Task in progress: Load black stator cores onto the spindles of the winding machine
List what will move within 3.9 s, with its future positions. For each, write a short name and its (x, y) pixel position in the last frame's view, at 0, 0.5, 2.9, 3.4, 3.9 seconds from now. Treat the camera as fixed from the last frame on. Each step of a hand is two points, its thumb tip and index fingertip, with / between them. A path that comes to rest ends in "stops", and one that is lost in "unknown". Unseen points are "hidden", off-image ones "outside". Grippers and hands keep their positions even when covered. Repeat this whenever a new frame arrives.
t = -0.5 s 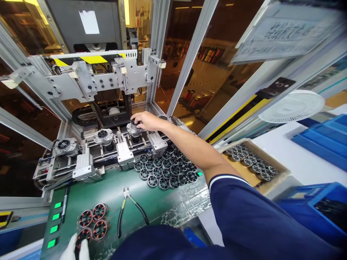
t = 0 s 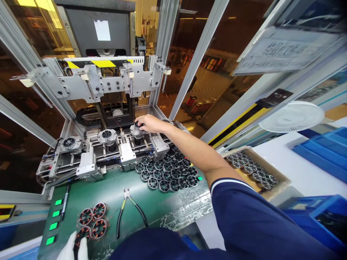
right hand: (140, 129)/(138, 129) (146, 130)/(137, 130) (166, 119)/(165, 118) (168, 125)/(164, 121) (204, 176)/(203, 177)

